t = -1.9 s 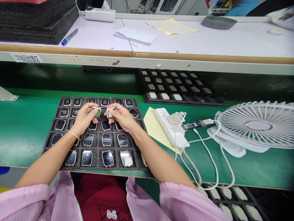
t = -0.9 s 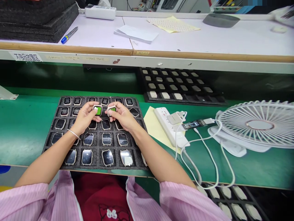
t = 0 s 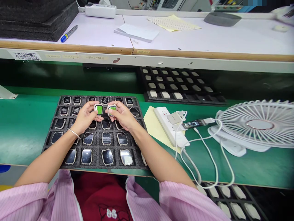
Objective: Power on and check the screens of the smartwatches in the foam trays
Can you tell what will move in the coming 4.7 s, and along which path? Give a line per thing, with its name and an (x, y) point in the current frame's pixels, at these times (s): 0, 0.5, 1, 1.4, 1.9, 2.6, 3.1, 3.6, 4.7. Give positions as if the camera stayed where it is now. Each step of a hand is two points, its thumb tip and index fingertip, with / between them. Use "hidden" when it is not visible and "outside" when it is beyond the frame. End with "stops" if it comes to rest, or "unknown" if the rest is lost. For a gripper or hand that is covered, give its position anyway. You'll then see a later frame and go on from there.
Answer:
square smartwatch with silver case: (99, 110) (98, 114) (98, 112) (95, 110) (92, 111) (90, 113) hidden hidden hidden
square smartwatch with silver case: (112, 110) (113, 113) (112, 112) (110, 109) (102, 111) (102, 113) (102, 113) hidden hidden
square smartwatch with silver case: hidden hidden hidden hidden hidden hidden (98, 100) (90, 111) (92, 113)
square smartwatch with silver case: (134, 112) (134, 112) (134, 112) (134, 112) (134, 112) (131, 112) (121, 107) (100, 108) (100, 112)
left hand: (100, 112)/(98, 104) (101, 107)/(99, 109) (100, 110)/(98, 107) (101, 117)/(96, 103) (92, 115)/(92, 105) (123, 113)/(120, 111) (104, 99)/(102, 99) (93, 113)/(91, 106) (96, 114)/(94, 106)
right hand: (107, 110)/(109, 105) (110, 105)/(111, 108) (109, 107)/(109, 107) (110, 113)/(108, 101) (101, 115)/(100, 105) (129, 110)/(131, 111) (118, 100)/(117, 103) (105, 109)/(103, 103) (105, 115)/(98, 108)

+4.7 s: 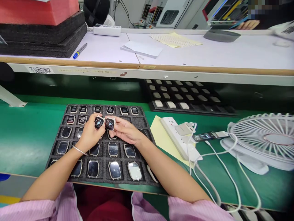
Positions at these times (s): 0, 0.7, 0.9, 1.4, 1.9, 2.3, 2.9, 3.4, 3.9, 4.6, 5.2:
square smartwatch with silver case: (110, 124) (110, 124) (110, 125) (110, 125) (110, 125) (111, 126) (110, 126) (115, 120) stops
left hand: (103, 124)/(101, 116) (103, 125)/(102, 116) (104, 125)/(102, 116) (104, 125)/(102, 116) (104, 125)/(102, 116) (104, 125)/(102, 116) (105, 125)/(103, 117) (103, 117)/(102, 113) (104, 123)/(103, 114) stops
right hand: (114, 126)/(105, 118) (114, 127)/(106, 118) (114, 128)/(106, 118) (114, 127)/(106, 118) (114, 127)/(106, 118) (114, 127)/(106, 118) (114, 128)/(106, 119) (115, 119)/(111, 114) (113, 123)/(111, 115) (112, 125)/(111, 116) (111, 125)/(111, 116)

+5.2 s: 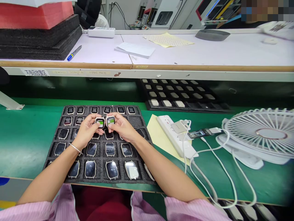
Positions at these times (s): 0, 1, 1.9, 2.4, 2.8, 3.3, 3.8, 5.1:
square smartwatch with silver case: (100, 123) (100, 124) (98, 119) hidden (107, 153) (97, 116) (100, 119) (104, 119)
square smartwatch with silver case: (111, 122) (111, 122) (110, 118) (123, 145) (116, 128) (113, 121) (114, 120) (117, 120)
right hand: (107, 125)/(107, 116) (108, 125)/(107, 118) (109, 123)/(108, 113) (128, 167)/(120, 125) unknown

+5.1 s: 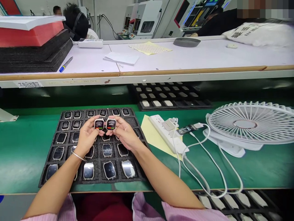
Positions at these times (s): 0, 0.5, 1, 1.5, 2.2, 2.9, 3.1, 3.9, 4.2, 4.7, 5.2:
square smartwatch with silver case: (99, 124) (100, 125) (100, 125) (99, 125) (102, 127) (101, 127) (101, 125) (78, 9) outside hidden hidden
square smartwatch with silver case: (111, 124) (111, 125) (110, 125) (110, 125) (112, 126) (112, 126) (111, 125) (118, 1) hidden hidden hidden
left hand: (100, 130)/(100, 117) (100, 130)/(100, 116) (102, 131)/(100, 116) (104, 130)/(100, 117) (102, 128)/(102, 118) (100, 130)/(102, 118) (101, 130)/(101, 116) (87, 39)/outside unknown
right hand: (112, 132)/(109, 118) (112, 132)/(109, 118) (110, 132)/(108, 118) (109, 131)/(108, 119) (108, 127)/(109, 120) (109, 130)/(109, 120) (110, 131)/(109, 119) outside unknown

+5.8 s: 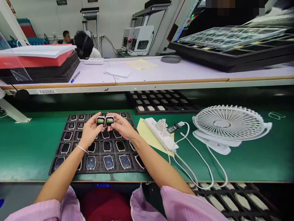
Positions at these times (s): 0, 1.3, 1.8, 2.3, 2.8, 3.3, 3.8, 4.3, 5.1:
square smartwatch with silver case: (101, 121) (100, 126) stops
left hand: (105, 125)/(101, 113) (102, 129)/(100, 120) stops
right hand: (109, 125)/(107, 116) (111, 130)/(108, 122) (112, 130)/(109, 121) (112, 130)/(109, 121) (112, 128)/(110, 120) (112, 128)/(109, 121) (112, 130)/(109, 121) (112, 131)/(109, 121) (109, 130)/(107, 121)

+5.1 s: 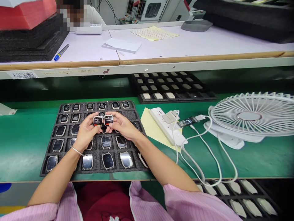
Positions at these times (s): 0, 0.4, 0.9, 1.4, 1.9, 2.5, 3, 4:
right hand: (108, 125)/(105, 114) (109, 125)/(106, 115) (109, 125)/(106, 116) (108, 120)/(105, 116) (108, 122)/(105, 116) (108, 124)/(105, 115) (109, 119)/(106, 116) (109, 125)/(106, 116)

